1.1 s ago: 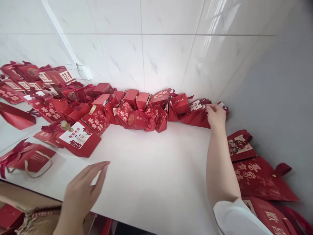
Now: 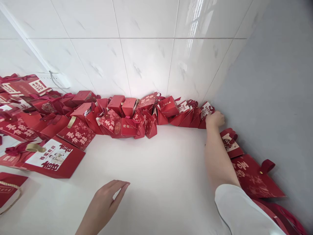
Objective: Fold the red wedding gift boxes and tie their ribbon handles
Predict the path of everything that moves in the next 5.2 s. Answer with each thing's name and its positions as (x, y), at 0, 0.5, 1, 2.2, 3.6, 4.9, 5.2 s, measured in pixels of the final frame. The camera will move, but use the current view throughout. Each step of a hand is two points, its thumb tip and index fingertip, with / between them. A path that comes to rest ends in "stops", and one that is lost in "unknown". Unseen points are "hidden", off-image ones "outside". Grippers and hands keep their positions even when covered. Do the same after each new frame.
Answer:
red gift box with white couple label and window: (206, 114) (190, 123) (157, 157) (156, 155) stops
left hand: (126, 188)/(129, 188) (140, 174)/(144, 173) (153, 147)/(157, 142) (156, 145)/(147, 151) (154, 144)/(144, 149) (153, 144)/(153, 147) (152, 144)/(150, 148)
right hand: (211, 114)/(214, 114) (205, 120)/(206, 121) (170, 143)/(165, 145) (158, 135)/(166, 143) (157, 141)/(165, 148) (161, 145)/(162, 146) (161, 145)/(161, 147)

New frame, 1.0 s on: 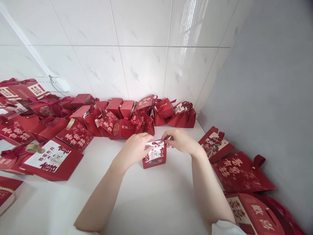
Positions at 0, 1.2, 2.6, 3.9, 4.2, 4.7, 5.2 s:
left hand: (151, 144)/(155, 140) (153, 142)/(146, 148) (152, 142)/(143, 147) (151, 142)/(151, 145) (150, 142)/(148, 146) (151, 144)/(151, 146) (154, 145)/(151, 147)
right hand: (167, 141)/(162, 143) (155, 133)/(163, 140) (155, 139)/(162, 145) (159, 143)/(160, 144) (158, 143)/(158, 145) (156, 143)/(158, 146) (158, 143)/(153, 142)

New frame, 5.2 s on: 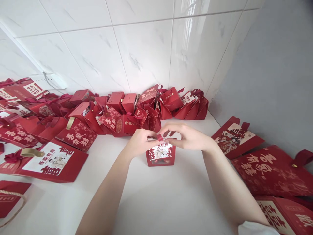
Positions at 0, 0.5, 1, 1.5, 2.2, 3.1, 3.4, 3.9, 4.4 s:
red gift box with white couple label and window: (161, 153) (162, 152) (162, 151) (162, 152) (161, 152) (161, 152) (160, 151) (161, 151) (161, 136)
left hand: (163, 142)/(159, 144) (165, 141)/(147, 145) (165, 140)/(153, 147) (164, 140)/(148, 144) (160, 139)/(158, 142) (159, 139)/(160, 139) (161, 140)/(154, 147) (161, 140)/(155, 146) (157, 131)/(156, 127)
right hand: (168, 140)/(162, 139) (167, 131)/(162, 129) (172, 146)/(158, 132) (170, 141)/(158, 131) (166, 138)/(167, 137) (162, 137)/(162, 136) (160, 132)/(162, 136) (160, 128)/(162, 135) (173, 113)/(169, 111)

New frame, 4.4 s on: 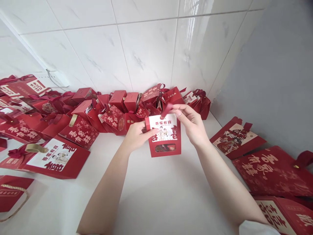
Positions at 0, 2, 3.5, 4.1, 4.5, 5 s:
red gift box with white couple label and window: (164, 134) (145, 113) (165, 139) (163, 141) (169, 124) (177, 128)
left hand: (159, 130)/(158, 126) (131, 110)/(141, 111) (168, 137)/(161, 112) (164, 134)/(162, 114) (151, 120)/(153, 115) (160, 132)/(166, 123)
right hand: (176, 112)/(172, 110) (165, 125)/(169, 132) (168, 126)/(173, 132) (169, 127)/(174, 135) (186, 111)/(179, 116) (188, 109)/(185, 110)

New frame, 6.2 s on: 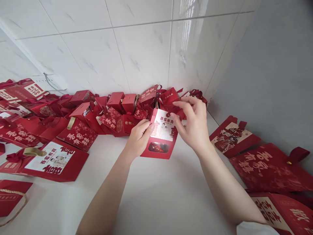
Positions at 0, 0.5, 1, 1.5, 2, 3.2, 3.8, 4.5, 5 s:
red gift box with white couple label and window: (161, 134) (159, 137) (156, 129) (155, 131) (159, 140) (156, 144) (153, 147) stops
left hand: (154, 125)/(155, 133) (154, 126)/(156, 136) (142, 118)/(148, 121) (143, 119)/(147, 124) (152, 127)/(155, 133) (157, 134)/(154, 124) (154, 135)/(153, 135) (155, 135)/(153, 136) (153, 131)/(151, 136)
right hand: (174, 114)/(175, 104) (165, 121)/(162, 112) (164, 120)/(163, 110) (165, 120)/(165, 108) (177, 110)/(173, 111) (162, 130)/(158, 128) (159, 134)/(151, 133) (160, 133)/(152, 134) (162, 131)/(152, 129)

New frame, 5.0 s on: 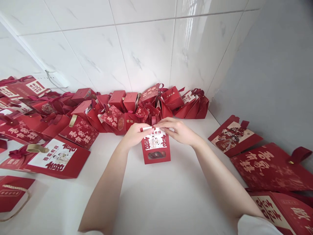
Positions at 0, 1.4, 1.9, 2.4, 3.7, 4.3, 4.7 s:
red gift box with white couple label and window: (156, 145) (155, 139) (157, 138) (156, 141) (158, 148) (161, 147) (159, 140)
left hand: (155, 129)/(153, 134) (149, 121)/(148, 125) (153, 124)/(152, 129) (155, 129)/(155, 131) (159, 137)/(151, 144) (156, 147)/(158, 137) (155, 135)/(156, 131)
right hand: (164, 129)/(154, 127) (158, 129)/(149, 121) (161, 124)/(160, 121) (159, 128)/(167, 131) (161, 133)/(162, 135) (161, 129)/(163, 133) (169, 115)/(170, 112)

